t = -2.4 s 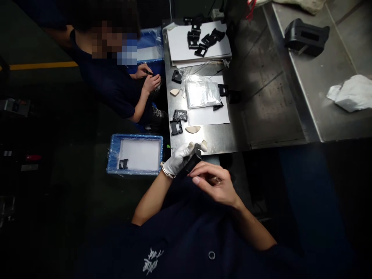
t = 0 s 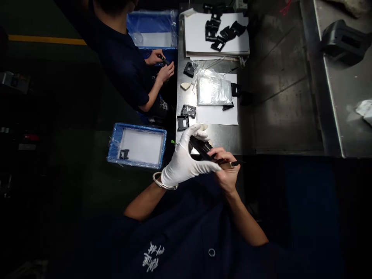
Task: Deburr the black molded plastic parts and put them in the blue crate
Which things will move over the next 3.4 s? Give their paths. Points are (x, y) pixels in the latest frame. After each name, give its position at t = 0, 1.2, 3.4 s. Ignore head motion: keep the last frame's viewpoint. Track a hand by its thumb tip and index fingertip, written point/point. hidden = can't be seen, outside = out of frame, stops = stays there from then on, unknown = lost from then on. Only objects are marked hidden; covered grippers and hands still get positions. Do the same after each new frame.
black molded plastic part: (202, 150) (199, 150) (190, 141)
slim metal deburring tool: (228, 164) (227, 172) (236, 141)
left hand: (221, 168)/(205, 128) (209, 165)/(210, 129) (202, 140)/(192, 123)
right hand: (211, 159)/(216, 161) (204, 166)/(201, 164) (198, 155)/(201, 157)

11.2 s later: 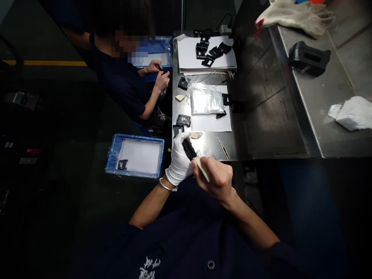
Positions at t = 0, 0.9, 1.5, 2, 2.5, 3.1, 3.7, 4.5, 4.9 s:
black molded plastic part: hidden (200, 163) (204, 164) (195, 150) (200, 155) (181, 149) (189, 148) (200, 149) (202, 154)
slim metal deburring tool: (224, 149) (224, 149) (224, 149) (224, 149) (224, 149) (224, 149) (222, 145) (225, 140) (229, 136)
beige wedge-shaped polishing pad: (202, 168) hidden (231, 143) (222, 148) (237, 130) (235, 139) (238, 133) stops
right hand: (195, 165)/(199, 167) (201, 152)/(205, 155) (200, 148)/(204, 153) (201, 160)/(204, 163) (204, 150)/(207, 154) (229, 141)/(228, 145) (221, 150)/(223, 149) (206, 148)/(208, 148) (209, 140)/(215, 148)

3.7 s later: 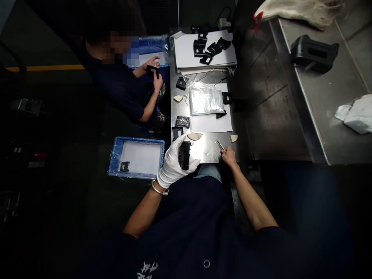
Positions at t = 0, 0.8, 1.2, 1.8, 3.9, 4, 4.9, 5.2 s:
black molded plastic part: (185, 155) (196, 156) (199, 161) (197, 157) (142, 200) (141, 201) (142, 220) (147, 220)
slim metal deburring tool: (221, 148) (220, 152) (224, 147) (216, 157) hidden (220, 149) stops
green air blow gun: (169, 153) (169, 153) (169, 153) (169, 153) hidden hidden (154, 181) (156, 186)
left hand: (199, 160)/(184, 135) (205, 160)/(197, 138) (207, 163)/(202, 145) (207, 163)/(200, 141) (133, 194)/(139, 192) (132, 197)/(137, 197) (144, 221)/(143, 217) (147, 220)/(147, 217)
right hand: (222, 151)/(224, 150) (201, 156)/(205, 155) (205, 148)/(211, 155) (198, 163)/(207, 164) unknown

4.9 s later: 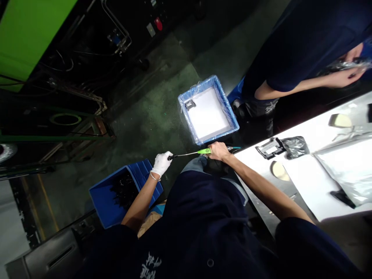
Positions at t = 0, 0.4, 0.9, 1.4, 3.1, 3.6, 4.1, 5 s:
black molded plastic part: (170, 157) (172, 160) (173, 161) (175, 159) hidden hidden hidden (268, 187)
green air blow gun: (205, 151) (201, 154) (203, 153) (210, 149) (240, 148) stops
small clear plastic bag: hidden hidden hidden hidden hidden (368, 182) (320, 208) (272, 202)
right hand: (208, 153)/(211, 152) (205, 156)/(207, 153) (207, 156)/(209, 153) (210, 152)/(212, 147) (353, 172)/(359, 175) outside (352, 207)/(331, 207) (292, 201)/(277, 197)

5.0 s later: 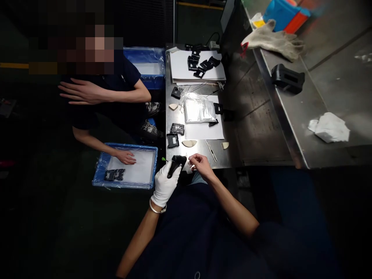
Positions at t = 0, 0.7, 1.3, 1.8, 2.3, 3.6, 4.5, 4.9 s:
black molded plastic part: (176, 165) (179, 171) (181, 171) (184, 176) (188, 177) (179, 174) (184, 182) (182, 176)
small clear plastic bag: (189, 167) (192, 168) (193, 169) (194, 169) (194, 174) (190, 176) stops
left hand: (179, 168)/(174, 158) (182, 174)/(177, 164) (184, 175)/(182, 164) (182, 179)/(182, 169) (183, 174)/(186, 166) (178, 176)/(179, 167) (182, 181)/(188, 173) (182, 182)/(181, 172)
right hand: (188, 156)/(189, 161) (192, 161)/(194, 164) (192, 163)/(192, 167) (186, 167)/(190, 171) (190, 172)/(193, 178) (191, 169)/(193, 175) (186, 175)/(191, 180) (194, 168)/(199, 175)

